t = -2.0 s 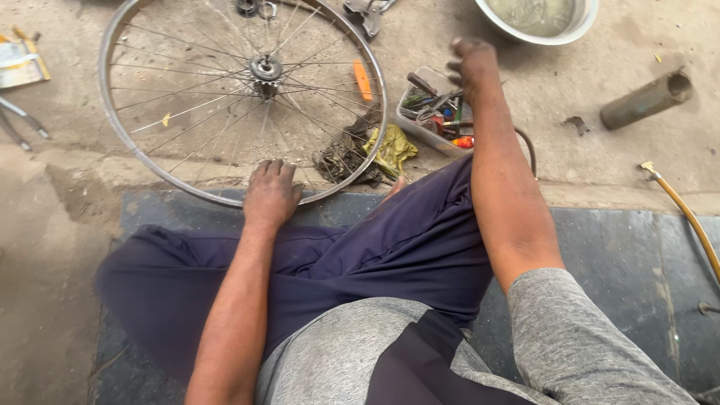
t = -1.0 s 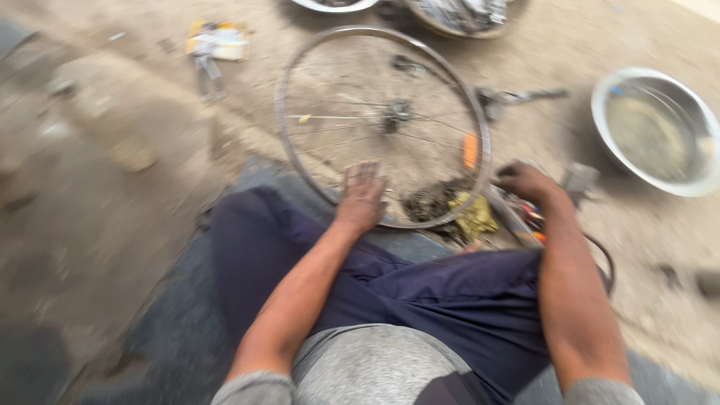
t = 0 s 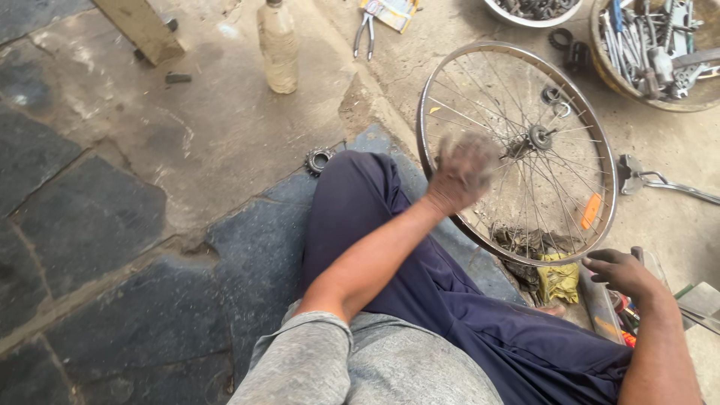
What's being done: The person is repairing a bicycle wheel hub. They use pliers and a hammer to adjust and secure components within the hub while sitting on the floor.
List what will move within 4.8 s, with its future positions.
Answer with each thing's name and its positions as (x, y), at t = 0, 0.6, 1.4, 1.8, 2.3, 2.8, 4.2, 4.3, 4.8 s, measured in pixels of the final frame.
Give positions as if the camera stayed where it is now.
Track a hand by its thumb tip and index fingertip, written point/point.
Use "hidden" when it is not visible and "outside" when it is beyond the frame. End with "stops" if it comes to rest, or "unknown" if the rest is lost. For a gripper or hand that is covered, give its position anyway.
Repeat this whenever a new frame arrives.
metal pliers: (366, 32) (366, 32) (366, 32) (366, 32) (368, 45) (371, 46) (520, 139) (564, 182) (622, 242)
left hand: (490, 174)/(496, 157) (387, 87)/(381, 62) (394, 81)/(375, 63) (389, 81)/(367, 66) (371, 70)/(366, 72) (383, 81)/(367, 73) (505, 177)/(507, 172) (538, 223)/(538, 219) (546, 249)/(540, 224)
right hand: (586, 262)/(589, 258) (571, 259)/(577, 255) (569, 245)/(574, 237) (568, 241)/(577, 235) (574, 243)/(582, 237) (578, 244)/(586, 237) (583, 206)/(588, 189) (581, 204)/(578, 187) (627, 209)/(614, 210)

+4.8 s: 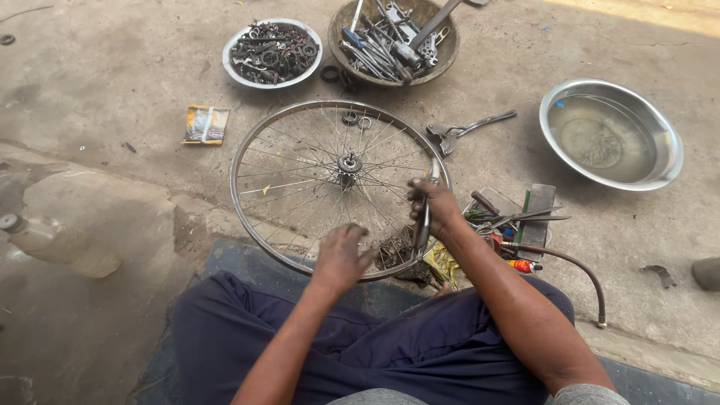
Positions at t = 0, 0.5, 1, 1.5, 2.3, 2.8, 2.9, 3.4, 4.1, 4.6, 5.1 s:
spoked bicycle wheel: (342, 186) (342, 186) (343, 182) (325, 170) (323, 164) (322, 168) (323, 171) (322, 177) (322, 181) (328, 186) (326, 186)
metal pliers: (428, 207) (445, 194) (444, 196) (441, 199) (442, 202) (422, 231) (419, 242) (419, 249) (407, 251) (407, 245) (385, 250)
left hand: (377, 252)/(364, 234) (363, 255)/(345, 226) (285, 230)/(245, 232) (251, 214)/(241, 208) (278, 226)/(242, 202) (304, 249)/(281, 222) (309, 256)/(286, 227) (312, 287)/(300, 250) (303, 299)/(300, 272) (319, 259)/(326, 247) (328, 264)/(316, 241)
right hand: (414, 180)/(411, 185) (439, 168)/(439, 170) (436, 168)/(437, 170) (433, 174)/(431, 176) (431, 183)/(433, 181) (424, 247)/(420, 232) (426, 258)/(420, 243) (432, 268)/(418, 246) (419, 271)/(409, 259) (414, 264)/(408, 246) (395, 267)/(386, 252)

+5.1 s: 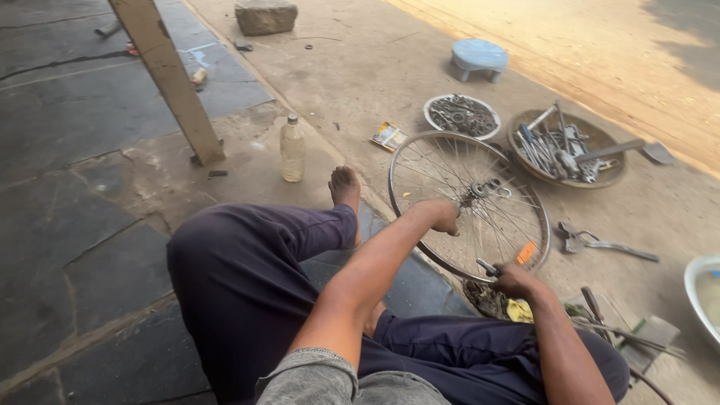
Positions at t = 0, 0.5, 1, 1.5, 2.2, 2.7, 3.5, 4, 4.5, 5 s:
spoked bicycle wheel: (470, 202) (484, 198) (477, 203) (470, 193) (465, 182) (444, 221) (469, 202) (463, 199) stops
metal pliers: (492, 270) (488, 264) (616, 260) outside outside outside outside outside hidden hidden
left hand: (454, 236)/(452, 221) (441, 178)/(438, 165) (469, 255)/(477, 233) (471, 268)/(483, 244) (468, 278)/(472, 254) (440, 292)/(450, 281) (460, 228)/(456, 202) (458, 230)/(457, 201) (453, 226)/(454, 202) (452, 225)/(454, 201)
right hand: (493, 287)/(490, 276) (479, 270)/(473, 266) (622, 242)/(629, 239) (602, 403)/outside outside (570, 401)/(594, 404) outside (567, 305)/(585, 291) (532, 168)/(550, 162) (536, 174)/(558, 159)

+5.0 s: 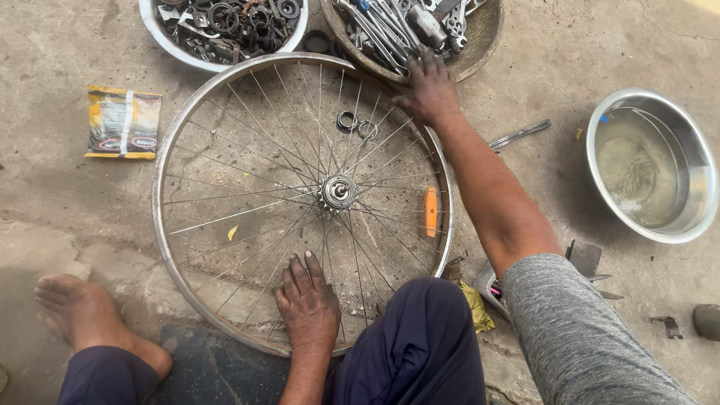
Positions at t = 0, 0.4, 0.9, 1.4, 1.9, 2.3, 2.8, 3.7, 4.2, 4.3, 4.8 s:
left hand: (322, 285)/(304, 255) (325, 285)/(307, 253) (330, 286)/(308, 253) stops
right hand: (393, 100)/(413, 53) (424, 88)/(447, 81) (405, 70)/(418, 87) (449, 69)/(456, 51) (458, 67)/(451, 57) (442, 62)/(458, 65) (447, 61)/(458, 64) (452, 61)/(448, 56) (453, 56)/(447, 50) (454, 59)/(447, 51) (455, 62)/(462, 58)

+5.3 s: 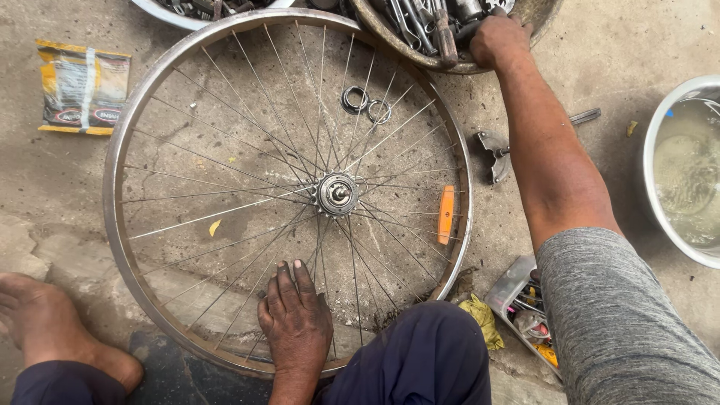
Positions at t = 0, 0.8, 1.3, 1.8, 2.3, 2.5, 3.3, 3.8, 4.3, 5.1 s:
left hand: (320, 299)/(295, 267) (321, 298)/(297, 266) (322, 297)/(298, 265) (321, 296)/(297, 264) (318, 297)/(292, 265) (318, 297)/(292, 265) (319, 296)/(294, 263) (323, 294)/(297, 262) (325, 297)/(309, 262) (337, 332)/(334, 316)
right hand: (477, 45)/(484, 37) (469, 45)/(475, 37) (468, 45)/(466, 36) (493, 29)/(494, 24) (478, 2)/(483, 12) (468, 21)/(477, 21) (469, 38)/(476, 37) (473, 28)/(475, 19) (499, 29)/(498, 30) (353, 267)/(340, 276)

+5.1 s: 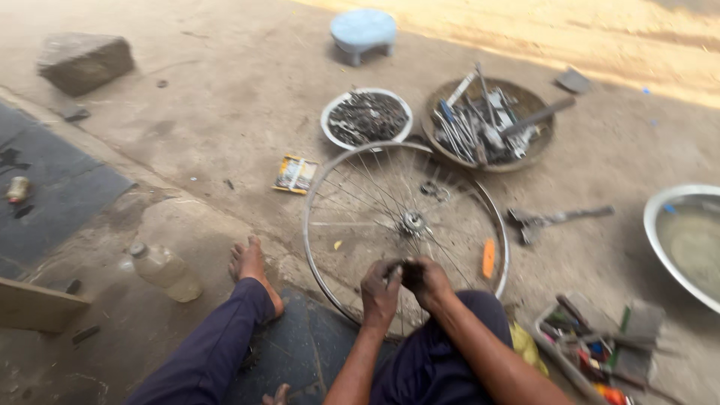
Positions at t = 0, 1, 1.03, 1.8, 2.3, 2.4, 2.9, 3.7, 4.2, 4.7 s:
metal pliers: hidden outside outside outside (394, 298) (384, 287) (390, 291) (393, 297) (406, 295) (402, 284)
small dark metal part: (399, 268) (373, 278) (370, 277) (378, 260) (378, 243) (377, 244) (382, 255) (383, 259) hidden hidden
left hand: (397, 270)/(397, 260) (368, 280)/(367, 273) (367, 279)/(366, 273) (376, 263)/(377, 255) (374, 247)/(373, 241) (374, 246)/(372, 240) (381, 256)/(381, 250) (382, 261)/(381, 256) (374, 200)/(367, 212) (380, 244)/(377, 246)
right hand: (411, 257)/(402, 262) outside outside outside (379, 313)/(372, 304) (372, 307)/(367, 289) (377, 312)/(373, 292) (383, 312)/(379, 301) (399, 297)/(393, 283) (395, 290)/(390, 278)

